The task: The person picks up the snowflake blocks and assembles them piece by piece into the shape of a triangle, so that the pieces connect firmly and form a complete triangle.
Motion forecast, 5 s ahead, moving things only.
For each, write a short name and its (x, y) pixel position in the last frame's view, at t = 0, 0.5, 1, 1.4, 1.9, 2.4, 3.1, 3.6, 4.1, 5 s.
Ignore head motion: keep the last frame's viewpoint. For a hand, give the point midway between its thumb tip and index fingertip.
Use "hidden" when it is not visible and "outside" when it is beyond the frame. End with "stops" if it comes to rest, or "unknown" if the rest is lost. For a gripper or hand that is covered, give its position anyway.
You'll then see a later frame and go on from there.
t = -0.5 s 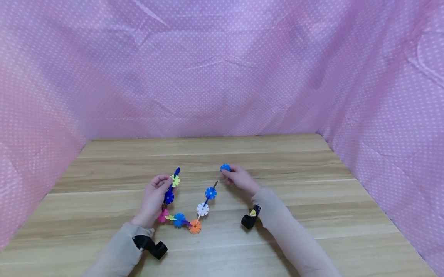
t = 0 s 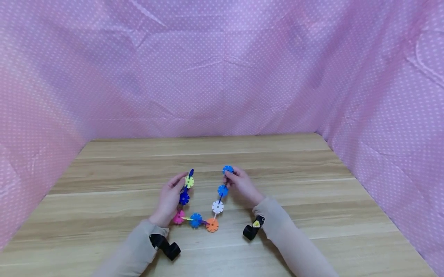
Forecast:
multicolored snowflake block assembly: (202, 205) (219, 212) (222, 216) stops
blue snowflake block: (228, 171) (228, 176) (224, 181) (223, 183) (224, 185) (225, 185) (219, 185) stops
left hand: (184, 177) (210, 188) (217, 191) (218, 192) (219, 194) (220, 192) (216, 186) (215, 186) (216, 187) (219, 188)
right hand: (223, 176) (223, 175) (222, 179) (222, 181) (222, 183) (223, 182) (222, 190) (224, 195) (221, 197) (223, 199)

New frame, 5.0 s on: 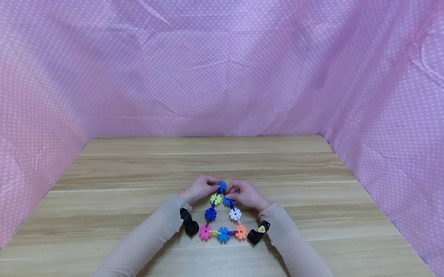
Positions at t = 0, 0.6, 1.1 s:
multicolored snowflake block assembly: (223, 216) (224, 216) (228, 200)
blue snowflake block: (221, 187) (222, 187) (227, 174)
right hand: (224, 198) (224, 197) (231, 183)

